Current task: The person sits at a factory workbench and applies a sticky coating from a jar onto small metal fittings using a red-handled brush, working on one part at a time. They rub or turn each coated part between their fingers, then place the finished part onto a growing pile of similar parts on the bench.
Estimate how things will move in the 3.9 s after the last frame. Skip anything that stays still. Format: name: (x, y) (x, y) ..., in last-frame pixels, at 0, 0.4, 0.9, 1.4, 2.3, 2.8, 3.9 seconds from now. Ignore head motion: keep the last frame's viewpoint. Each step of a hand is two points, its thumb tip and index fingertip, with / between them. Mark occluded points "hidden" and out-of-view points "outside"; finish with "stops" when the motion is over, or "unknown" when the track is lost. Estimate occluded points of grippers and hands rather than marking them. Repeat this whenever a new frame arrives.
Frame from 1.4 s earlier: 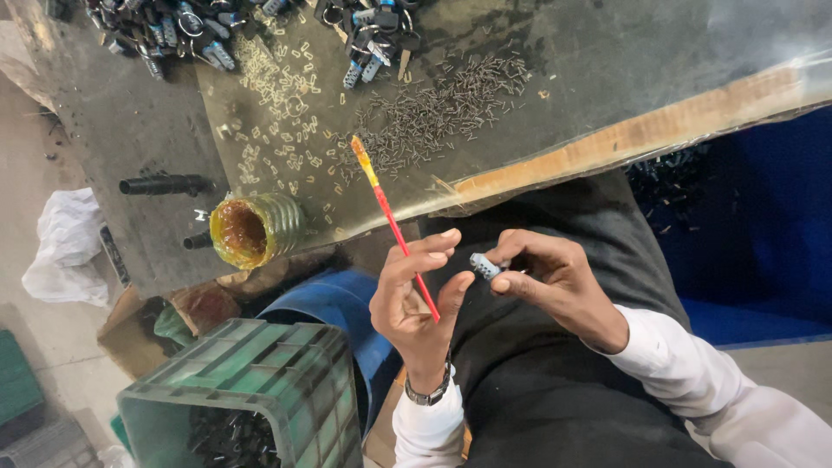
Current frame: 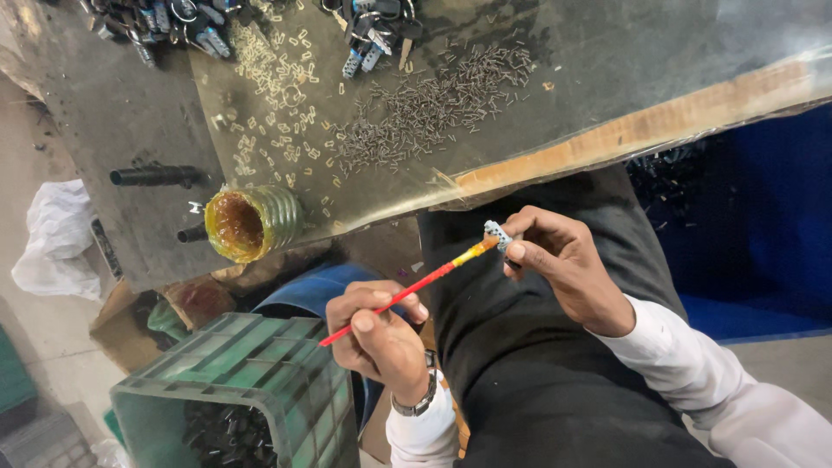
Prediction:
red-handled brush: (411, 290) (414, 286) (418, 274) (423, 290) (183, 292) stops
small metal lock cylinder with key: (498, 237) (504, 235) (508, 234) (523, 237) outside outside hidden
small metal lock cylinder with key: hidden hidden hidden hidden hidden (310, 45) (522, 244)
left hand: (356, 318)/(380, 297) (360, 310)/(384, 292) (364, 299)/(387, 282) (356, 315)/(382, 297) (382, 98)/(370, 89) (320, 64)/(293, 56) (433, 194)/(418, 167)
right hand: (510, 247)/(503, 244) (516, 246)/(510, 241) (521, 247)/(514, 239) (540, 248)/(532, 242) (609, 225)/(597, 193) (533, 279)/(528, 248) (539, 250)/(508, 248)

